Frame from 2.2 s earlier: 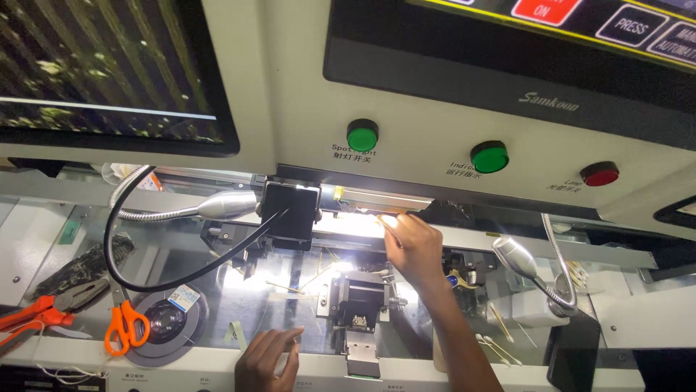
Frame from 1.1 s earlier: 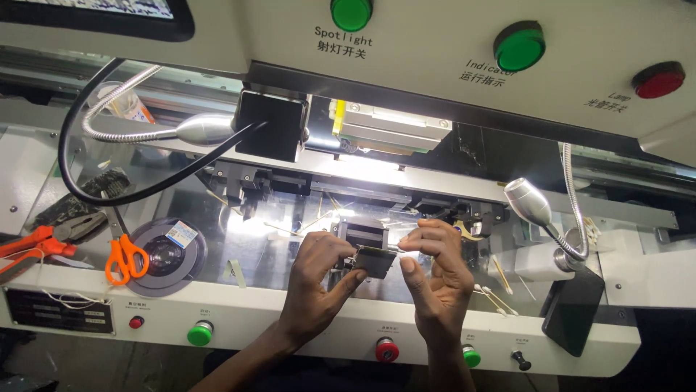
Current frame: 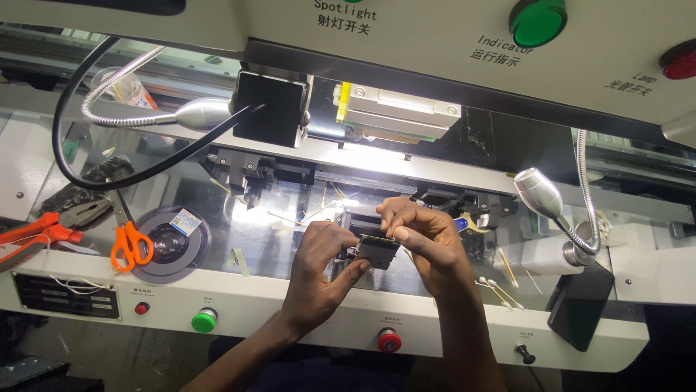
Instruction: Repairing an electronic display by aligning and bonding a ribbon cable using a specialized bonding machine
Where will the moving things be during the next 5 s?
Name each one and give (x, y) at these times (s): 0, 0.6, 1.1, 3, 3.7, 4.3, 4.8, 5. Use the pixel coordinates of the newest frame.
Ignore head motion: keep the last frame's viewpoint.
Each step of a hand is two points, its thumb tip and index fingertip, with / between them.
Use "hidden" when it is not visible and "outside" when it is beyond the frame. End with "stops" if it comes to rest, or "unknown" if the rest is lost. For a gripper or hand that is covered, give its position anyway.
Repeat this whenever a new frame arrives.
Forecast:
hinged metal ribbon cable clamp: (376, 252) (373, 253) (373, 254) (386, 199) (377, 173) (378, 169) stops
left hand: (368, 259)/(358, 253) (366, 261)/(355, 255) (365, 262)/(355, 254) (373, 212)/(367, 220) (361, 187)/(353, 198) (362, 182)/(363, 189) (361, 181)/(358, 189) (361, 183)/(358, 190)
right hand: (397, 236)/(391, 239) (389, 233)/(382, 238) (376, 223)/(370, 231) unknown

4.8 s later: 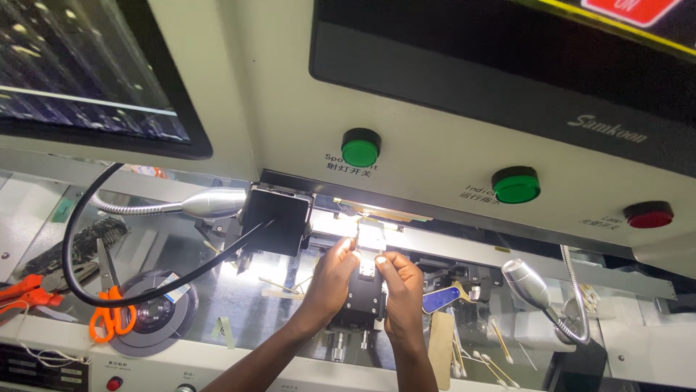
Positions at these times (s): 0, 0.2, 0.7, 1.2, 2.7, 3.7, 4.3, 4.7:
left hand: (354, 254)/(352, 262) (355, 256)/(351, 263) (353, 256)/(353, 263) (355, 257)/(358, 263) (235, 337)/(246, 335) (287, 295)/(289, 301) (325, 382)/(312, 388) (327, 377)/(324, 386)
right hand: (379, 259)/(372, 267) (378, 259)/(372, 267) (378, 259)/(373, 268) (379, 259)/(371, 267) (463, 349)/(466, 351) (488, 348)/(487, 353) (327, 380)/(323, 370) (348, 366)/(345, 379)

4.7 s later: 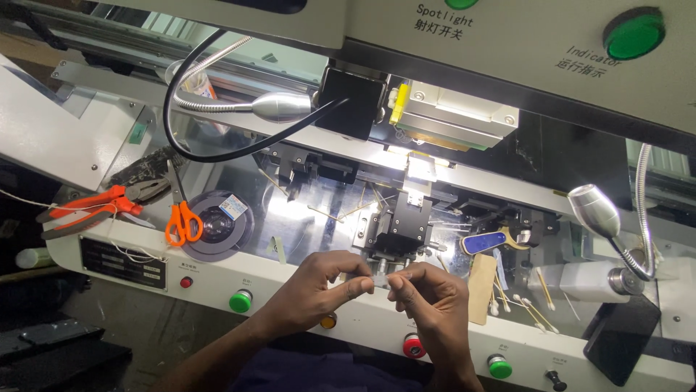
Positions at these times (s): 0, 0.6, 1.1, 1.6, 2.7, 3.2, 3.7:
thin translucent film strip: (381, 282) (418, 191) (425, 152) stops
left hand: (373, 283)/(368, 293) (402, 185)/(397, 184) (395, 154)/(395, 148) (402, 148)/(394, 139) (397, 156)/(394, 152) (396, 155)/(393, 152) (391, 164)/(394, 152)
right hand: (392, 277)/(388, 290) (438, 198)/(441, 202) (449, 164)/(451, 166) (442, 161)/(450, 166) (443, 167)/(443, 164) (443, 168)/(443, 163) (468, 178)/(468, 169)

